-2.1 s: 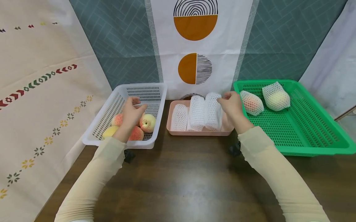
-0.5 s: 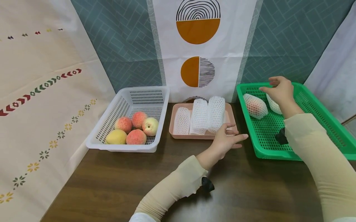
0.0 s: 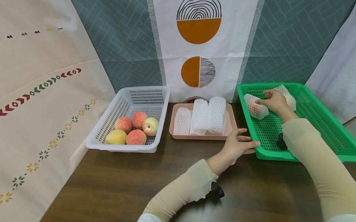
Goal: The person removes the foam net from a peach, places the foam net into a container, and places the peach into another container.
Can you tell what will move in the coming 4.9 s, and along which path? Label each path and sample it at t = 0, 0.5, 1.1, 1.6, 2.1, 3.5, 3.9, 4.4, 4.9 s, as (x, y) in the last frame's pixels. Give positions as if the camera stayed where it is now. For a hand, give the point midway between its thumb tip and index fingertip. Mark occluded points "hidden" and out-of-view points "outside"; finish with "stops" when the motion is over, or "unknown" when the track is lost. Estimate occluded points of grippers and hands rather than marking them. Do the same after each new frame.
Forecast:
red and yellow peach: (256, 108) (255, 107) (256, 107) (255, 107) (255, 107) hidden (260, 99) stops
white foam net: (256, 107) (255, 106) (256, 107) (255, 107) (255, 107) hidden (261, 99) stops
left hand: (252, 136) (255, 137) (254, 136) (254, 136) (254, 136) (254, 136) (255, 136) (253, 136) (237, 124)
right hand: (259, 96) (258, 101) (258, 103) (258, 106) (257, 108) unknown

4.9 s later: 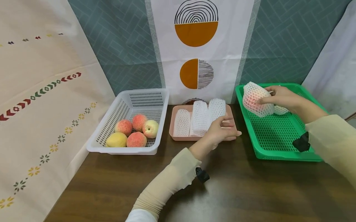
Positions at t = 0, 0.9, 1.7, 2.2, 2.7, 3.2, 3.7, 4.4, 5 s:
red and yellow peach: (255, 99) (239, 115) (224, 127) (216, 147) (214, 163) (213, 167) (214, 167) (209, 167) (207, 167)
white foam net: (258, 100) (241, 116) (226, 128) (216, 147) (212, 163) (211, 166) stops
left hand: (236, 124) (228, 113) (213, 125) (204, 148) (202, 165) (197, 165) (197, 162) (201, 165) (200, 164)
right hand: (258, 94) (240, 111) (226, 124) (217, 145) (213, 162) (214, 164) (217, 163) (217, 166) (216, 168)

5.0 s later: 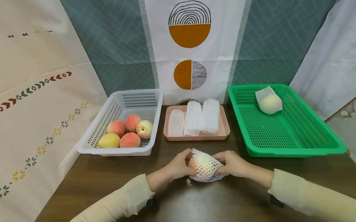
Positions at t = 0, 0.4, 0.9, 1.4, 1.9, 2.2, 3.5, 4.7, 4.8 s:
red and yellow peach: (201, 166) (202, 162) (192, 154) (179, 142) (160, 118) (142, 108) (122, 120) (124, 122) (124, 122)
white foam net: (207, 166) (209, 163) (205, 154) (195, 137) (189, 118) (183, 106) stops
left hand: (194, 164) (195, 160) (188, 154) (176, 140) (154, 117) (137, 106) (118, 117) stops
right hand: (210, 167) (212, 165) (211, 154) (206, 138) (198, 120) (193, 111) (186, 116) (189, 116) (189, 114)

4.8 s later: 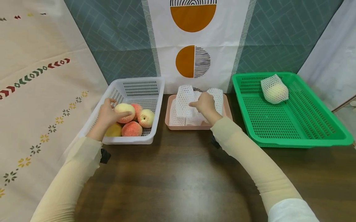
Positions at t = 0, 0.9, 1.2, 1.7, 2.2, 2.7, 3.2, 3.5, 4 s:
left hand: (120, 106) (148, 88) (170, 93) (199, 98) (233, 113) (246, 126) (250, 128) stops
right hand: (191, 105) (203, 74) (213, 66) (241, 59) (258, 64) (270, 73) (275, 83) (279, 86) (277, 93)

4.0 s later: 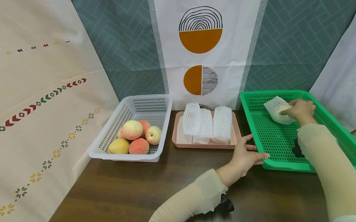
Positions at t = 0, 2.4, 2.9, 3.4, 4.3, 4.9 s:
red and yellow peach: (284, 113) (283, 110) (284, 108) (285, 106) (269, 109) (244, 133)
white foam net: (280, 110) (280, 108) (281, 107) (283, 105) (262, 113) (237, 141)
left hand: (260, 144) (260, 143) (261, 143) (260, 145) (229, 132) (208, 128)

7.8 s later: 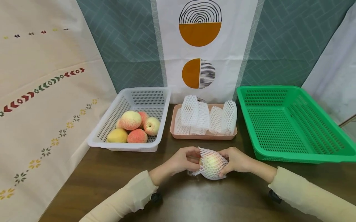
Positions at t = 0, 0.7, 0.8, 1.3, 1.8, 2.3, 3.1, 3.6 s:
red and yellow peach: (212, 164) (204, 163) (204, 162) (202, 160) (198, 155) (191, 147) (175, 132) (155, 122)
white foam net: (211, 164) (208, 164) (208, 164) (207, 163) (205, 157) (201, 150) (206, 130) (211, 110)
left hand: (199, 160) (196, 160) (196, 160) (194, 158) (190, 154) (185, 146) (168, 131) (148, 121)
right hand: (215, 166) (213, 169) (213, 168) (211, 165) (213, 156) (213, 148) (219, 126) (224, 112)

